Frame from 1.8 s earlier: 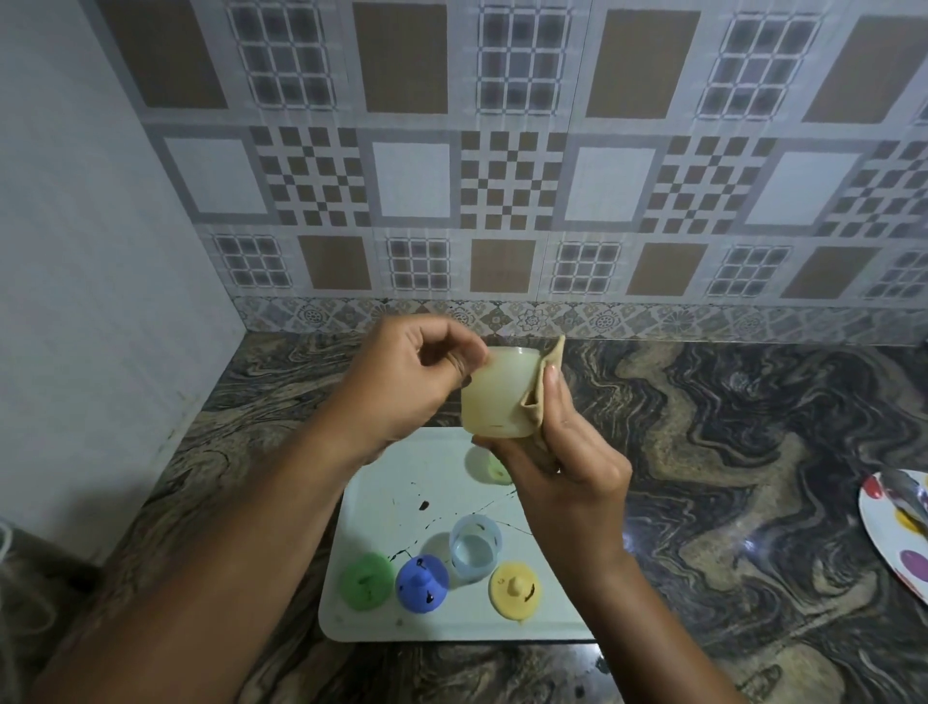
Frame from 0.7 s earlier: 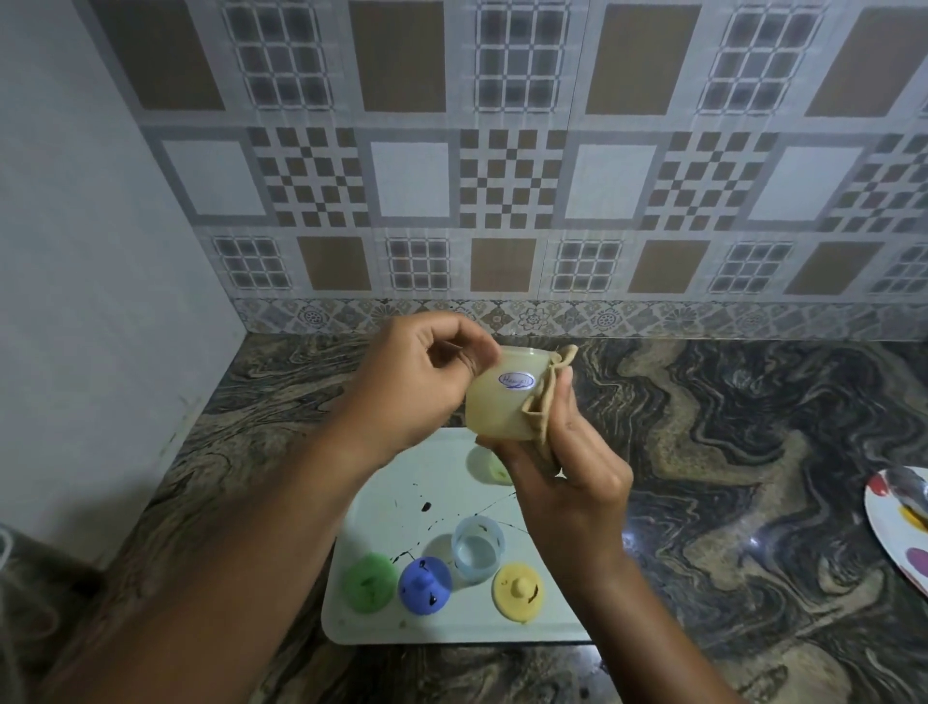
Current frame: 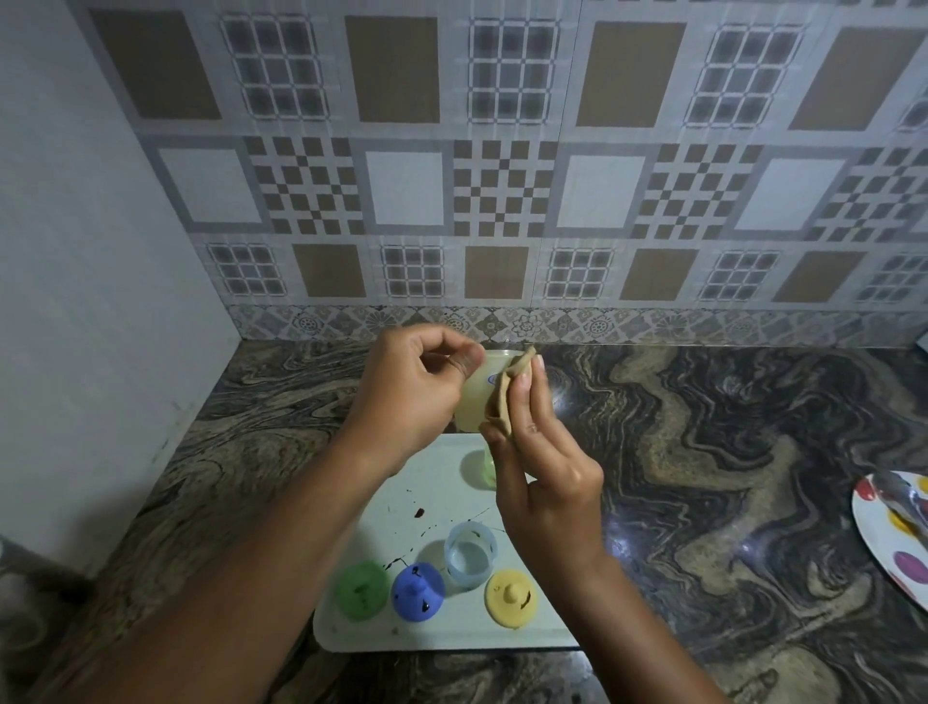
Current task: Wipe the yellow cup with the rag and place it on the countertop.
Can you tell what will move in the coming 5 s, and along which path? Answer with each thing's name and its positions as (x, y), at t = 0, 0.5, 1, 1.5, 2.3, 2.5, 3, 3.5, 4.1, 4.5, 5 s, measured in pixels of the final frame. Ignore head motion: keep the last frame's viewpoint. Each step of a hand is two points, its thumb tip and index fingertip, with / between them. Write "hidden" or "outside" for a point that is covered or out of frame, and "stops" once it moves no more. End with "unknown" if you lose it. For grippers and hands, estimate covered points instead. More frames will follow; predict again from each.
translucent yellow cup: (481, 392) (444, 360) (434, 386) (429, 398) (433, 402) (432, 403) stops
tan rag: (505, 390) (480, 440) (471, 360) (457, 356) (460, 358) (469, 362) (522, 460) (559, 534) (574, 606) (574, 552) (515, 484)
yellow spouted lid: (510, 598) (510, 598) (510, 598) (510, 598) (510, 598) (510, 598) (510, 598) (517, 594) (541, 569) (524, 520) (485, 486)
left hand: (479, 343)/(486, 353) (424, 328)/(426, 326) (423, 390)/(430, 389) (419, 402)/(421, 409) (428, 402)/(426, 388) (435, 391)/(430, 373) (474, 476)/(469, 450) (521, 603)/(508, 590) (547, 571)/(540, 550) (513, 525)/(518, 490) (482, 488)/(501, 485)
right hand: (498, 422)/(519, 375) (479, 467)/(483, 429) (460, 371)/(472, 353) (448, 363)/(461, 351) (455, 363)/(465, 353) (463, 361)/(456, 372) (520, 421)/(512, 440) (556, 536)/(548, 531) (576, 557)/(556, 559) (584, 500)/(559, 506) (511, 517)/(512, 477)

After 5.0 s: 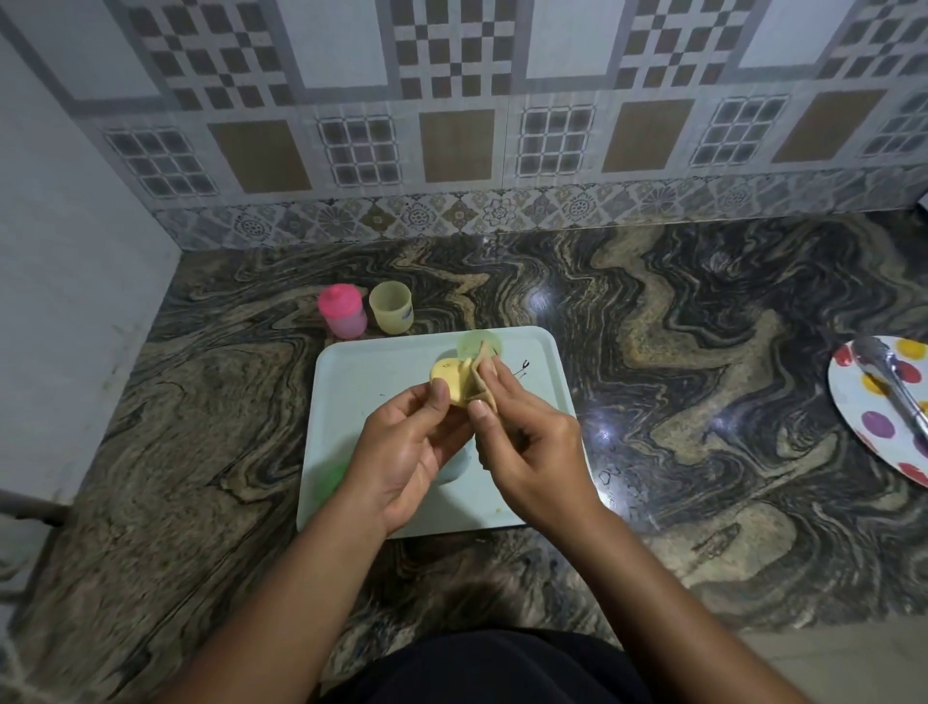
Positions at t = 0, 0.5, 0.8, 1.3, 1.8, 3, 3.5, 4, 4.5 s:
tan rag: (481, 376) (478, 379) (474, 368) (473, 362) (473, 361) (472, 352) stops
yellow spouted lid: (452, 382) (448, 383) (441, 376) (439, 371) (436, 369) (440, 371) (441, 372) (442, 366) (436, 362)
left hand: (444, 383)/(467, 379) (418, 372)/(454, 370) (429, 377)/(456, 361) (432, 379)/(455, 358) (423, 372)/(455, 364) (422, 362)/(454, 356) (412, 362)/(447, 354) (420, 360)/(451, 351) (421, 359)/(449, 348)
right hand: (477, 409)/(478, 370) (476, 388)/(456, 398) (473, 388)/(460, 365) (470, 384)/(458, 365) (469, 386)/(462, 362) (471, 371)/(454, 358) (474, 369)/(455, 358) (473, 370)/(459, 347) (466, 369)/(450, 348)

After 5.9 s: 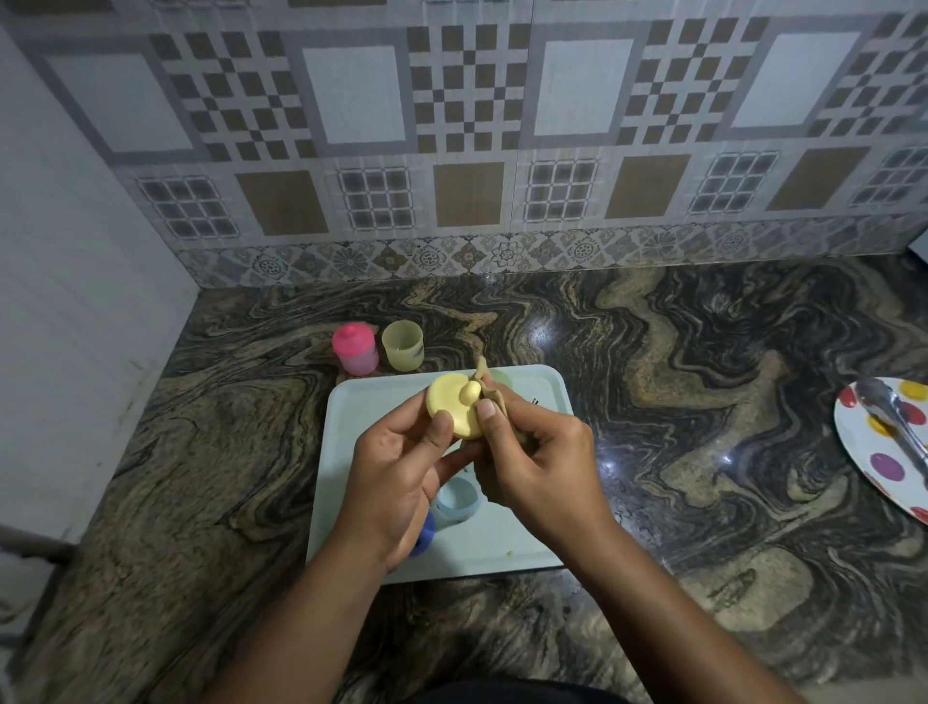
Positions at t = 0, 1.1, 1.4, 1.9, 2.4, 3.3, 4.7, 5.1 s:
tan rag: (489, 390) (488, 393) (486, 390) (481, 389) (478, 397) (509, 462) (438, 295) (440, 300)
yellow spouted lid: (457, 405) (453, 401) (452, 401) (449, 409) (450, 419) (473, 451) (405, 336) (406, 336)
left hand: (448, 407)/(464, 385) (415, 383)/(459, 403) (432, 403)/(469, 398) (440, 410)/(464, 398) (418, 403)/(452, 408) (475, 451)/(479, 427) (401, 319)/(397, 319) (403, 324)/(398, 316)
right hand: (486, 407)/(469, 385) (485, 412)/(471, 385) (485, 417)/(473, 386) (484, 411)/(468, 388) (482, 425)/(478, 387) (511, 399)/(489, 426) (432, 309)/(435, 296) (434, 312)/(436, 302)

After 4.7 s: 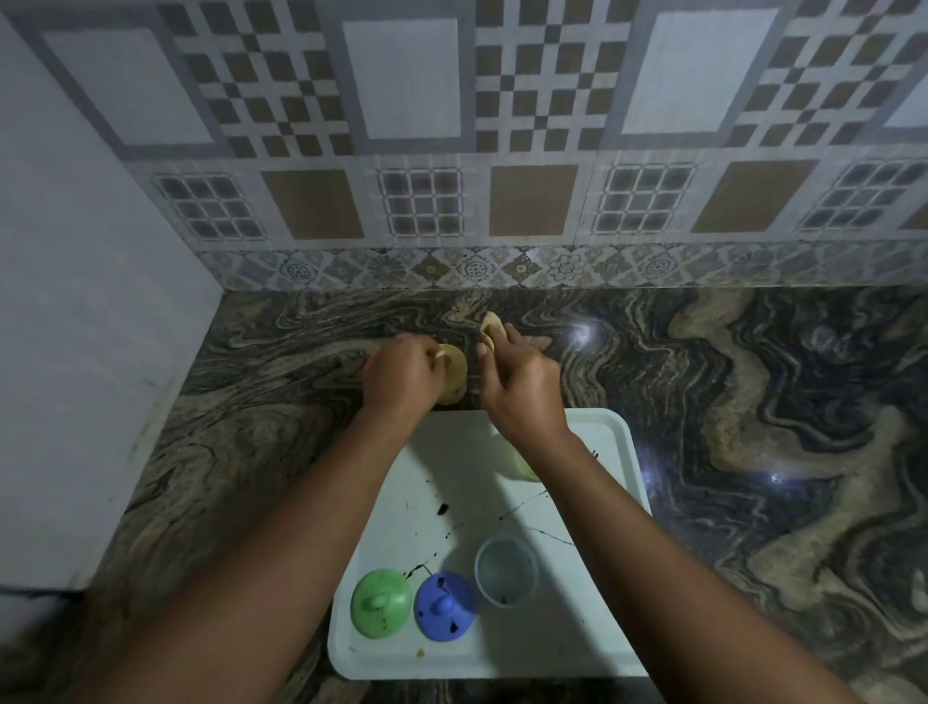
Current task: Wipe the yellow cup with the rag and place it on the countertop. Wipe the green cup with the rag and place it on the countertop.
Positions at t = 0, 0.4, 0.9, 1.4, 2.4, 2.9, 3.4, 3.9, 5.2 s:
tan rag: (492, 331) (493, 336) (499, 333) (508, 333) (535, 322) (601, 434) (611, 454) (605, 462) (619, 450)
translucent green cup: (522, 462) (522, 462) (522, 462) (522, 462) (522, 462) (551, 459) (558, 464) (566, 475) (579, 474)
left hand: (445, 353)/(439, 350) (447, 359)/(441, 346) (448, 367)/(437, 348) (452, 372)/(435, 342) (463, 362)/(452, 330) (539, 478)/(551, 451) (540, 456)/(549, 453) (544, 430)/(553, 424) (553, 397)/(560, 398)
right hand: (484, 350)/(486, 330) (486, 353)/(487, 336) (491, 351)/(493, 333) (502, 350)/(503, 331) (531, 339)/(533, 319) (604, 439)/(584, 446) (623, 436)/(608, 455) (627, 414)/(589, 410) (535, 511)/(597, 414)

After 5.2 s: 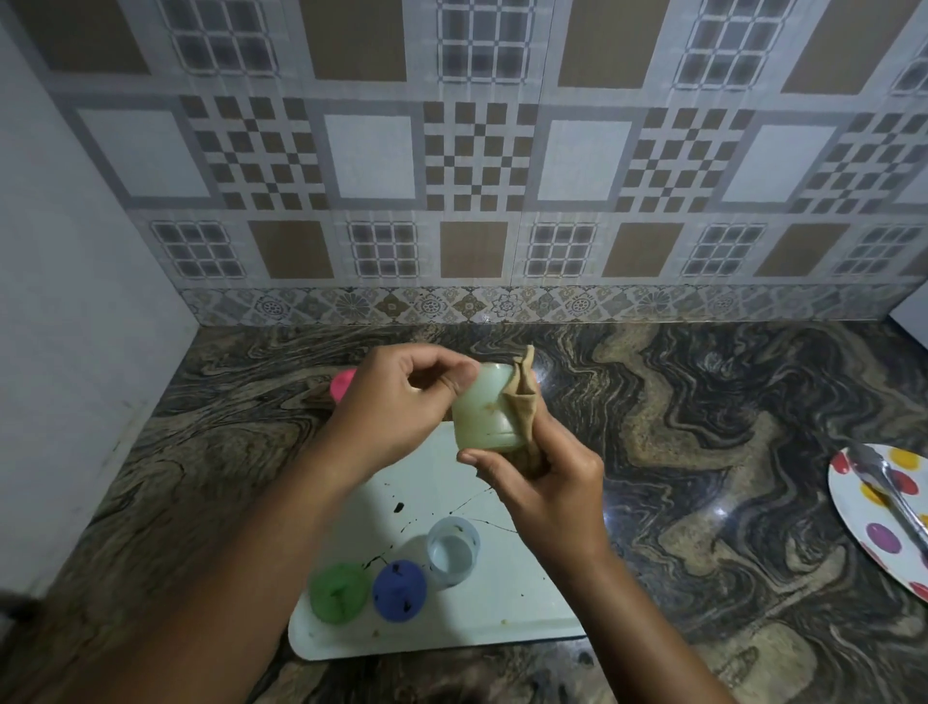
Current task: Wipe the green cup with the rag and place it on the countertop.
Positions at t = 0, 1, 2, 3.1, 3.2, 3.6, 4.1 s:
tan rag: (523, 406) (536, 405) (536, 398) (513, 388) (522, 391) stops
left hand: (472, 364)/(479, 367) (470, 357)/(480, 356) (466, 360)/(471, 363) (482, 356)/(483, 366) (494, 352)/(494, 357) (478, 354)/(482, 355) (494, 355)/(497, 355)
right hand: (462, 448)/(511, 386) (462, 447)/(489, 418) (479, 442)/(501, 392) (457, 443)/(522, 368) (458, 444)/(526, 371) (459, 438)/(534, 362) (461, 441)/(531, 364)

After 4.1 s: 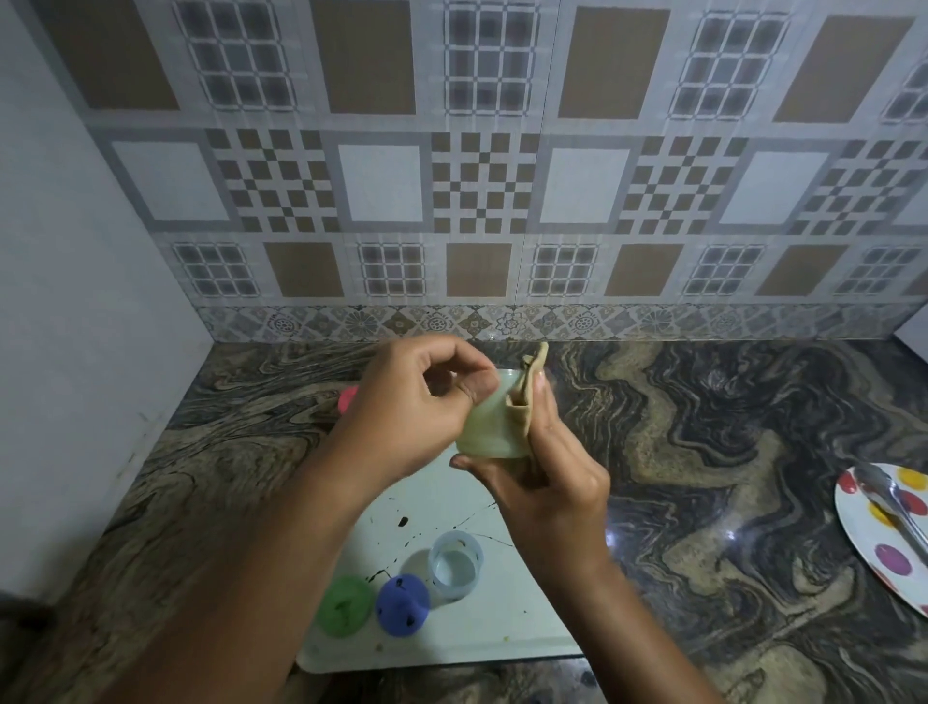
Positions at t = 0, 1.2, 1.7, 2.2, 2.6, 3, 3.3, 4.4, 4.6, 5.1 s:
tan rag: (526, 401) (560, 404) (561, 400) (521, 388) (507, 394) (557, 390) (517, 396) (513, 397) (529, 393) (526, 396)
translucent green cup: (492, 414) (511, 394) (514, 394) (487, 399) (476, 396) (490, 396) (478, 390) (477, 385) (489, 383) (485, 394)
left hand: (494, 370)/(497, 370) (485, 354)/(498, 347) (484, 359)/(497, 353) (477, 355)/(480, 365) (464, 352)/(473, 367) (457, 351)/(466, 365) (461, 346)/(467, 353) (471, 336)/(477, 336) (471, 344)/(481, 329) (459, 348)/(472, 337)
right hand: (463, 453)/(530, 379) (497, 447)/(519, 400) (491, 438)/(523, 386) (505, 421)/(534, 365) (495, 427)/(500, 400) (542, 411)/(549, 387) (495, 429)/(503, 402) (461, 437)/(517, 365) (466, 433)/(544, 346) (466, 436)/(535, 348)

